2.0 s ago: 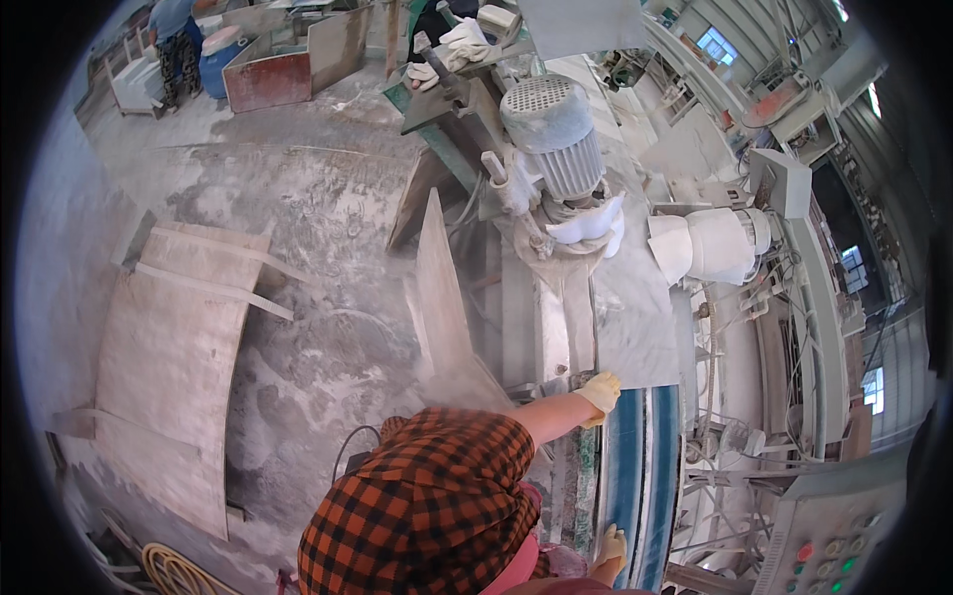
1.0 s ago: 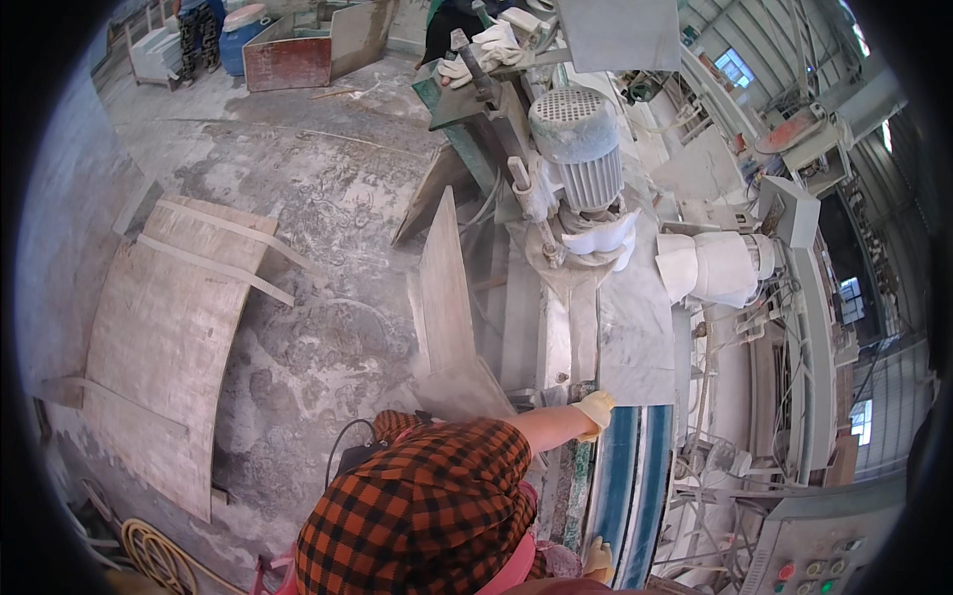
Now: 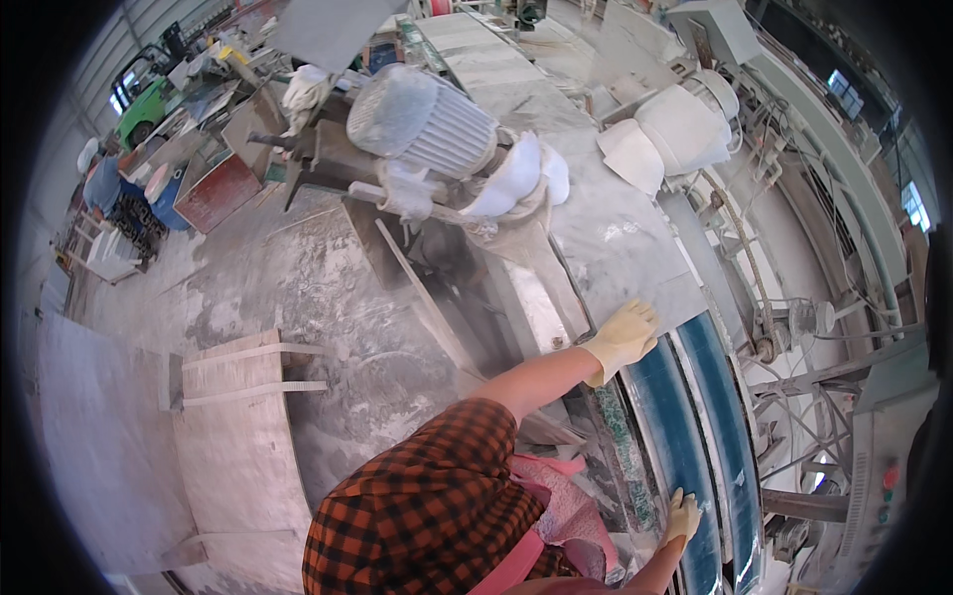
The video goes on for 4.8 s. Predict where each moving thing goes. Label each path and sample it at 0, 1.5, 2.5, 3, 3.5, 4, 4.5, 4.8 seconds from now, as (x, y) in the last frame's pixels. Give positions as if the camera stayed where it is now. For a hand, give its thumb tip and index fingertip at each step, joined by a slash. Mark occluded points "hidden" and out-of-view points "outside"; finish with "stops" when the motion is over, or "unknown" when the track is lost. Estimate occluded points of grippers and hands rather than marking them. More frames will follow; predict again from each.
right hand: (679, 491)/(689, 497) (674, 502)/(688, 510) (661, 524)/(677, 515) (665, 530)/(676, 514) (666, 525)/(677, 512) (672, 516)/(681, 515) (672, 519)/(682, 523) (656, 534)/(677, 524)

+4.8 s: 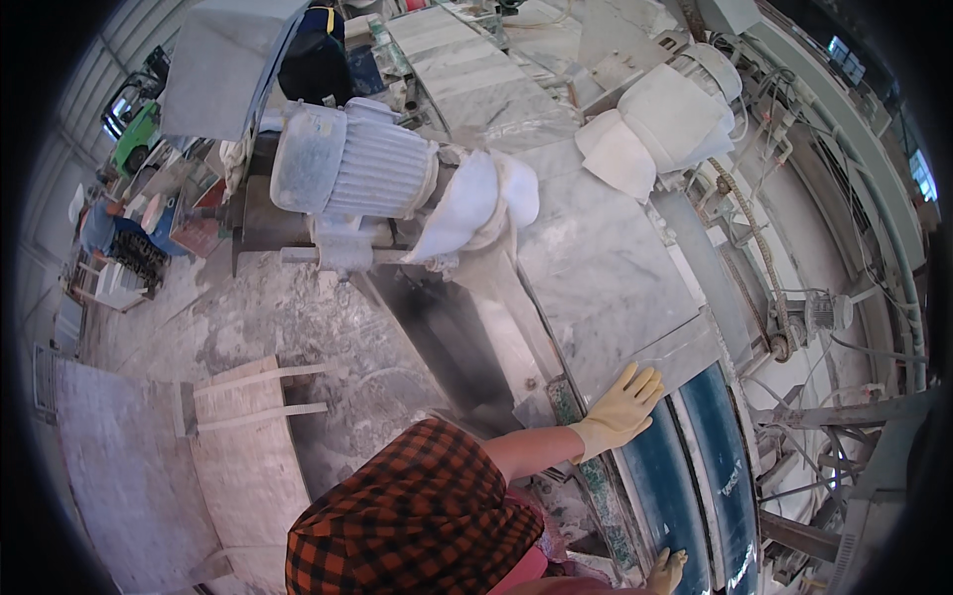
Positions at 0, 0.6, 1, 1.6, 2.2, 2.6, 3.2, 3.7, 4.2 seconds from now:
narrow grey marble strip: (663, 357) (663, 357) (663, 357) (659, 355) (660, 374) (662, 374) (683, 378) (665, 367) (686, 375)
left hand: (650, 419)/(659, 385) (656, 421)/(667, 387) (613, 430)/(624, 404) (648, 404)/(648, 376) (668, 380)/(687, 352) (687, 356)/(681, 337) (661, 339)/(666, 312) (687, 353)/(690, 352) (641, 311)/(645, 267)
right hand: (650, 557)/(672, 547) (680, 538)/(692, 538) (679, 533)/(695, 534) (672, 540)/(684, 543) (685, 513)/(699, 511) (643, 392)/(647, 388) (660, 434)/(681, 419) (669, 412)/(680, 408) (665, 419)/(691, 413)

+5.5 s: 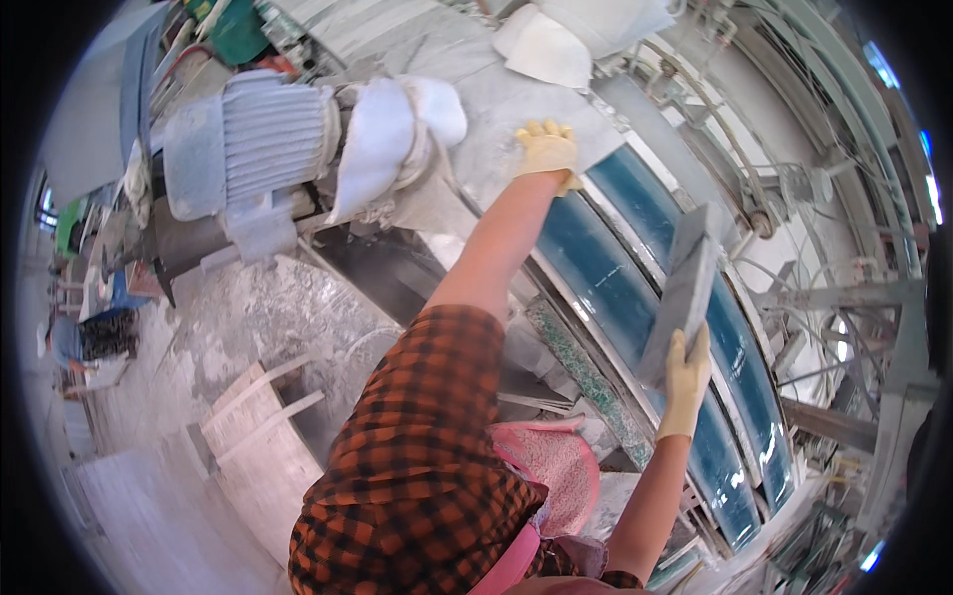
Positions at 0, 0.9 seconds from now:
large white-grey marble slab: (514, 119) (494, 108)
left hand: (572, 181)/(562, 131) (696, 270)/(689, 272)

